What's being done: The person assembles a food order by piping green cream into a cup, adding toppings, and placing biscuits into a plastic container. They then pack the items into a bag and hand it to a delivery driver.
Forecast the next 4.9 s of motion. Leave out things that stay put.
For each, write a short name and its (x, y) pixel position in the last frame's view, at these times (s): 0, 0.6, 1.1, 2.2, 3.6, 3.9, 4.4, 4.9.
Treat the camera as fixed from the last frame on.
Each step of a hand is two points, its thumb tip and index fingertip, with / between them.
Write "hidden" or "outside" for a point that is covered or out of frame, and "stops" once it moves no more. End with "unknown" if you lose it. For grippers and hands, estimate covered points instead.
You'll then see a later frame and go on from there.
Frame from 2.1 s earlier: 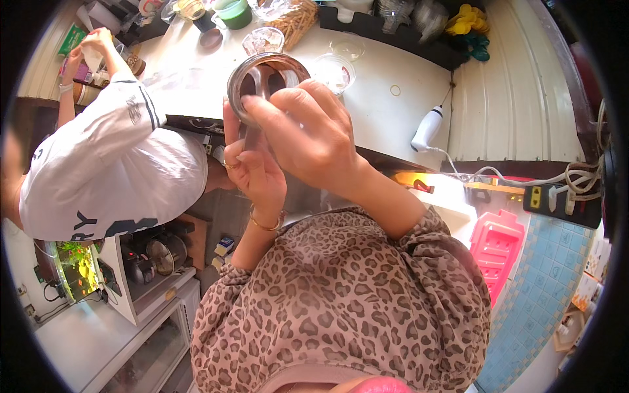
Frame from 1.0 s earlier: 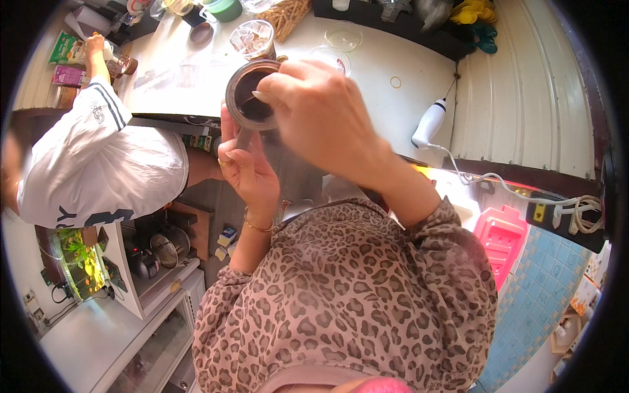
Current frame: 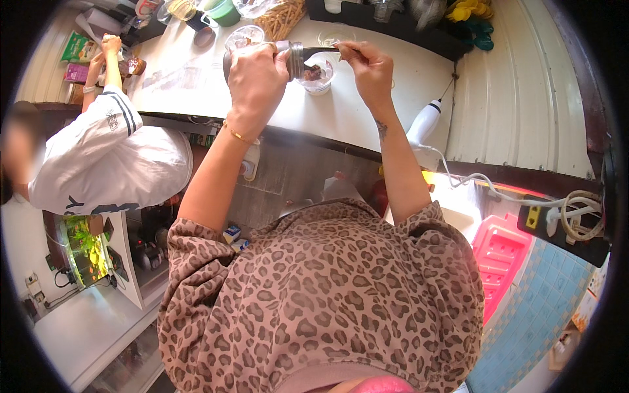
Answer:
glass jar mug with handle: (267, 62) (257, 62) (274, 52) (265, 69) (146, 102) stops
metal spoon: (318, 50) (325, 60) (332, 67) (335, 65) hidden hidden hidden hidden
clear plastic cup with dark drink: (316, 76) (316, 76) (316, 76) (316, 76) (316, 76) (316, 76) (251, 76) (214, 50)
piping bag of green cream: hidden hidden hidden hidden (452, 215) (452, 215) (452, 215) (416, 224)
left hand: (286, 52)/(275, 52) (292, 62)/(281, 58) (299, 72)/(296, 66) (279, 69)/(279, 66) (136, 153)/(135, 152) (165, 132)/(159, 130) (230, 74)/(198, 66) (188, 54)/(177, 38)
right hand: (341, 50)/(339, 44) (347, 61)/(342, 56) (348, 79)/(344, 72) (359, 76)/(355, 69) (417, 147)/(414, 147) (415, 148)/(414, 148) (437, 206)/(435, 205) (420, 219)/(416, 224)

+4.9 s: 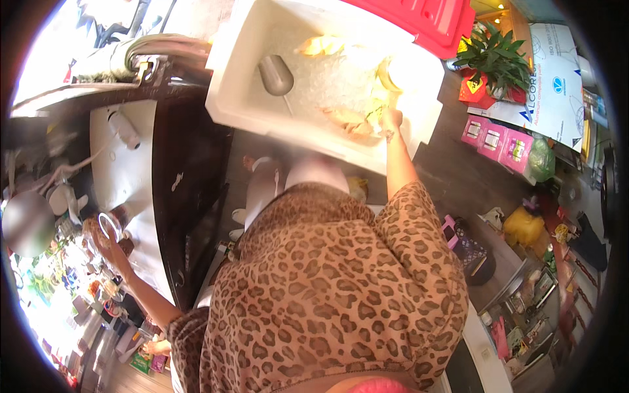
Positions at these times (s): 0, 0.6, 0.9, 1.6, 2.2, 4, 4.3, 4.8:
clear plastic cup with dark drink: (111, 226) (164, 165) stops
piping bag of green cream: (381, 110) (392, 112) (295, 126) (137, 168) (142, 159) (129, 202) (140, 197) (140, 199)
left hand: (109, 227)/(97, 224) (299, 161)/(283, 140) (247, 116)/(253, 100) (129, 182)/(129, 153) (146, 171)/(147, 138) (145, 180)/(141, 159) (160, 173)/(153, 160) (160, 171)/(159, 151)
right hand: (381, 105)/(382, 111) (394, 124)/(396, 108) (344, 178)/(376, 94) (88, 159)/(115, 159) (109, 158)/(105, 149) (98, 197)/(103, 195) (104, 192)/(109, 191) (105, 197)/(111, 193)

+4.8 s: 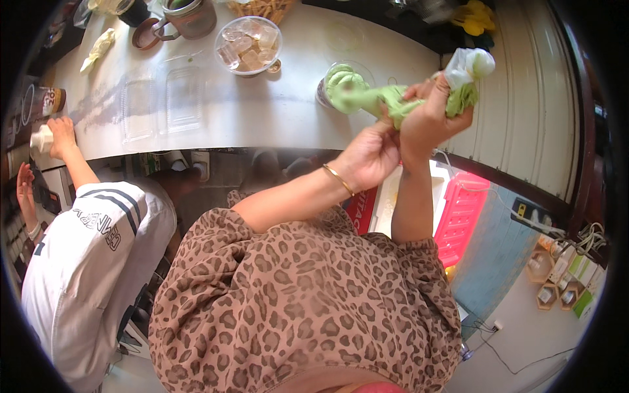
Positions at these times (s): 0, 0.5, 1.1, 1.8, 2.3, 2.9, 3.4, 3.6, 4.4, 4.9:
piping bag of green cream: (408, 102) (420, 117) (403, 144) (405, 138) (406, 203) (404, 222) (404, 222) (404, 222) hidden hidden
clear plastic clamshell container: (162, 101) (162, 101) (162, 101) (162, 101) (162, 101) (162, 101) (107, 228) (105, 240) (484, 143) (422, 300)
left hand: (394, 110)/(412, 111) (392, 113)/(410, 116) (356, 98)/(377, 92) (403, 123)/(407, 124) (395, 215)/(407, 201) (141, 197)/(150, 195) (138, 195)/(143, 192) (133, 204)/(138, 198) (497, 144)/(497, 146) (437, 298)/(437, 298)
right hand: (446, 71)/(440, 76) (464, 105)/(456, 112) (443, 152)/(438, 154) (398, 128)/(375, 122) (412, 249)/(404, 246) (359, 176)/(355, 174) (344, 194)/(339, 192) (354, 198)/(349, 195) (418, 195)/(415, 192) (354, 277)/(352, 273)

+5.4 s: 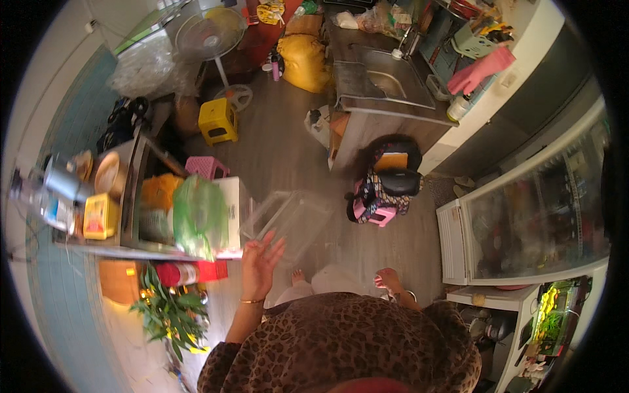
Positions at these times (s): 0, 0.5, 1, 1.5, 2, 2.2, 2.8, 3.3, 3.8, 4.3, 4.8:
clear plastic clamshell container: (283, 222) (272, 50) (272, 2) outside outside outside outside outside outside outside outside
metal tongs: hidden hidden hidden (351, 11) outside outside outside outside stops
left hand: (255, 247)/(259, 243) (247, 66)/(254, 67) (258, 12)/(261, 13) outside outside outside outside outside outside outside outside
right hand: (376, 270)/(375, 273) (315, 79)/(316, 80) (312, 3)/(314, 4) (339, 13)/(348, 12) outside outside outside outside outside outside outside

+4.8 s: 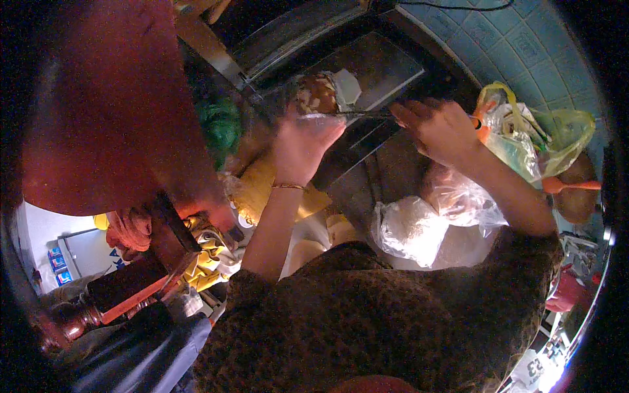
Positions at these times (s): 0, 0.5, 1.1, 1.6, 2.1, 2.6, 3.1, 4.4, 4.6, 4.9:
clear plastic clamshell container: (300, 100) (399, 138) (450, 247) (485, 291) stops
metal tongs: (369, 115) (436, 204) (441, 298) (505, 247) (475, 175) (520, 127) (439, 67) (373, 216) (371, 213) (373, 192)
almond-topped loaf cake: (316, 94) (413, 147) (452, 264) (450, 284) stops
brown paper bread bag: hidden hidden hidden hidden hidden outside (401, 136) (389, 143) (358, 123) (339, 119)
left hand: (295, 113)/(307, 98) (368, 164)/(377, 142) (436, 251)/(435, 252) outside outside outside (419, 118)/(407, 123) (368, 115)/(384, 107) (320, 96)/(346, 85) (284, 95)/(309, 77)
right hand: (415, 132)/(399, 111) (468, 233)/(464, 216) (442, 318)/(449, 309) (496, 285)/(508, 261) (479, 215)/(481, 190) (484, 152)/(481, 139) (430, 122)/(446, 113) (411, 190)/(410, 176) (411, 199)/(403, 183) (396, 203)/(395, 188)

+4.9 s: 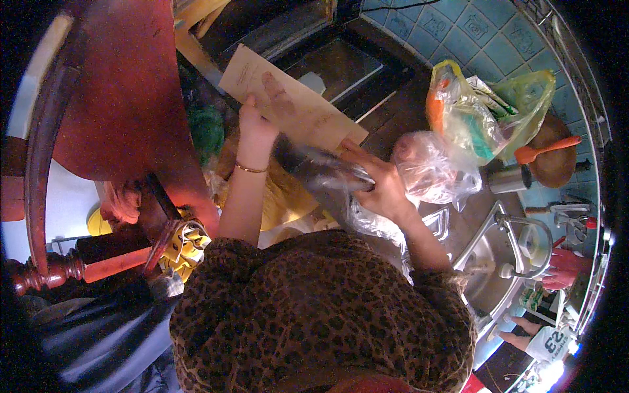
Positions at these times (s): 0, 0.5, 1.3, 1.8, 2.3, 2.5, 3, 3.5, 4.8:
metal tongs: (326, 167) (362, 138) (328, 94) (217, 32) (211, 38) (232, 33) (420, 164) (429, 230) hidden
black oven door with glass window: (334, 79) (334, 79) (334, 79) (334, 79) (334, 79) (334, 79) (334, 79) (334, 79) (318, 80)
brown paper bread bag: (293, 106) (290, 111) (245, 145) (244, 177) (229, 166) (234, 166) (242, 113) (279, 92) (214, 249)
small baguette: (208, 22) (208, 22) (208, 22) (202, 27) (203, 27) (203, 27) (321, 104) (339, 188) hidden
left hand: (250, 93)/(270, 76) (255, 94)/(277, 80) (224, 143)/(257, 123) (231, 179)/(257, 164) (224, 173)/(255, 160) (219, 167)/(246, 152) (223, 107)/(249, 96) (265, 88)/(297, 77) (200, 216)/(223, 204)
right hand: (351, 176)/(347, 160) (334, 171)/(333, 148) (323, 111)/(322, 103) (212, 34)/(215, 33) (200, 23)/(202, 17) (229, 29)/(227, 33) (439, 178)/(425, 169) (451, 237)/(437, 225) (375, 88)/(344, 94)

